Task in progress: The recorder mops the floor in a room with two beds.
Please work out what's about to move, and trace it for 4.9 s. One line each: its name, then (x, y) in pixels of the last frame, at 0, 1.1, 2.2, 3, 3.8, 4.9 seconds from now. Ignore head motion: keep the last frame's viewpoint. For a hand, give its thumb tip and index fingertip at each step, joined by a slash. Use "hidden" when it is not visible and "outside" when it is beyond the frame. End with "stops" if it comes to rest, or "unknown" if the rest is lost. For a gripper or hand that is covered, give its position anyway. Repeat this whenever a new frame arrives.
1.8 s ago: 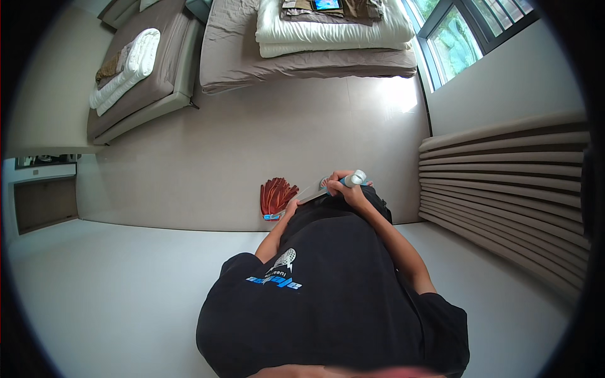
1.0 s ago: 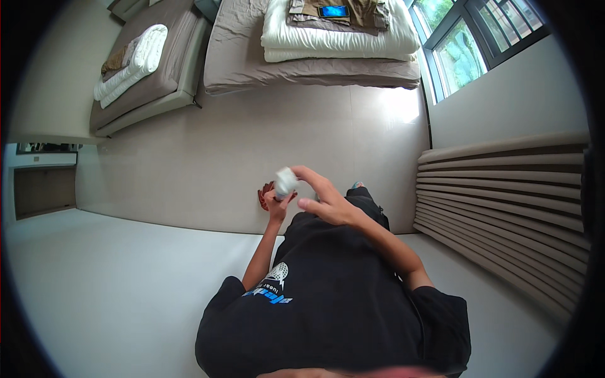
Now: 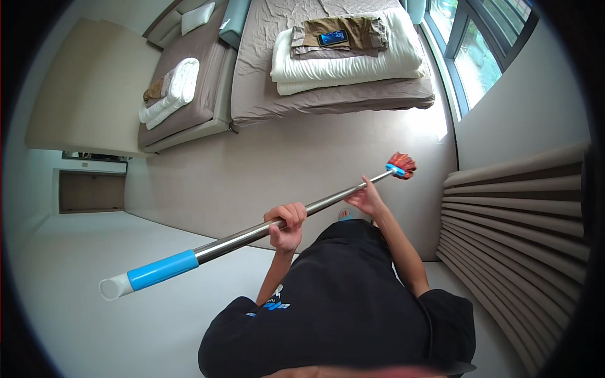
red string mop with metal handle: (326, 202) (282, 232) (326, 213) (316, 219) (264, 222) (316, 217)
left hand: (269, 230)/(289, 226) (233, 277)/(239, 275) (314, 238)/(304, 239) (263, 234)/(262, 238) (230, 242)/(225, 246) (316, 201)/(320, 204)
right hand: (361, 176)/(350, 188) (305, 212)/(306, 213) (323, 203)/(326, 203) (340, 207)/(342, 207) (290, 206)/(290, 213) (304, 253)/(314, 246)

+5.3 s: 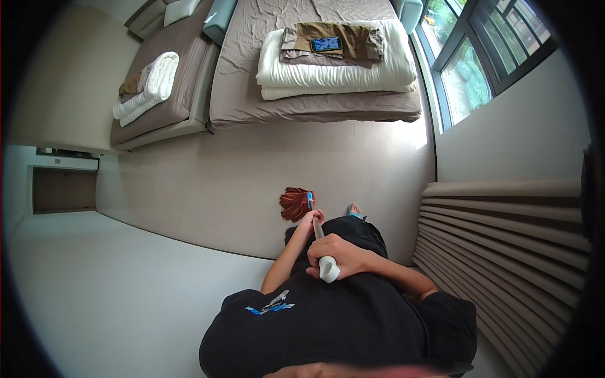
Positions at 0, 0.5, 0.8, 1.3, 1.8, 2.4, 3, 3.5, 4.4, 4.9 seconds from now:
red string mop with metal handle: (317, 226) (248, 213) (204, 208) (183, 215) (174, 205) (140, 151) (125, 151) (127, 177) (118, 170) (123, 178)
left hand: (317, 212)/(315, 213) (263, 192)/(261, 196) (225, 182)/(223, 188) (202, 210)/(202, 214) (204, 219)/(203, 219) (164, 151)/(163, 156) (144, 151)/(144, 156) (147, 191)/(147, 192) (142, 168)/(141, 170) (147, 167)/(146, 170)
right hand: (312, 273)/(321, 265) (214, 260)/(223, 253) (172, 262)/(174, 256) (151, 229)/(152, 222) (138, 183)/(140, 178) (109, 153)/(109, 149) (100, 153)/(102, 149) (102, 157)/(104, 155) (90, 173)/(91, 172) (96, 193)/(97, 195)

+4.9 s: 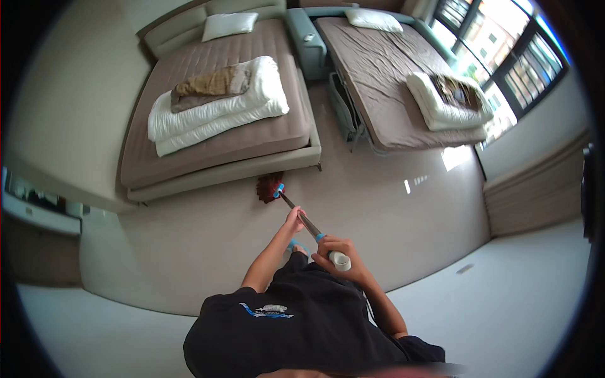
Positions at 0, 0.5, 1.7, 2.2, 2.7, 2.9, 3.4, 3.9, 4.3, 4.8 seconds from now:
red string mop with metal handle: (306, 222) (356, 260) (401, 212) (461, 192) (482, 186) (495, 179) (517, 173) (520, 179) (528, 183) (513, 192)
left hand: (300, 207)/(300, 211) (344, 242)/(344, 247) (408, 216)/(408, 217) (429, 201)/(430, 204) (452, 187)/(451, 187) (466, 183)/(466, 183) (501, 182)/(501, 180) (502, 187)/(501, 186) (508, 187)/(508, 187) (486, 195)/(486, 195)
right hand: (315, 257)/(327, 260) (372, 296)/(381, 300) (477, 197)/(483, 190) (495, 185)/(494, 191) (521, 181)/(523, 187) (533, 175)/(533, 181) (537, 169)/(541, 170) (543, 174)/(545, 175) (553, 178)/(553, 183) (545, 178)/(545, 184)

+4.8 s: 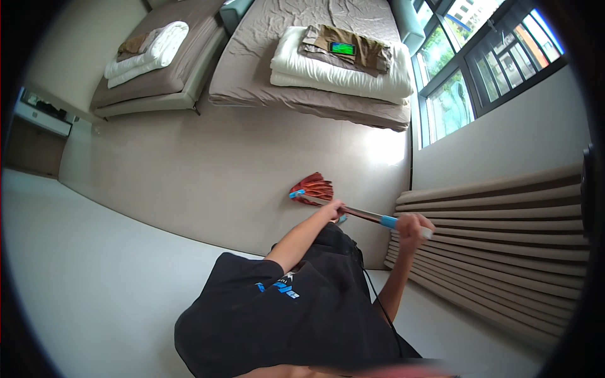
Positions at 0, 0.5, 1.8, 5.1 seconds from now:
red string mop with metal handle: (355, 213) (296, 225) (290, 251) (289, 247)
left hand: (341, 205)/(340, 205) (290, 218)/(293, 220) (293, 237)/(289, 236) (291, 238)/(289, 235)
right hand: (413, 217)/(411, 232) (311, 236)/(319, 241) (289, 309)/(305, 304) unknown

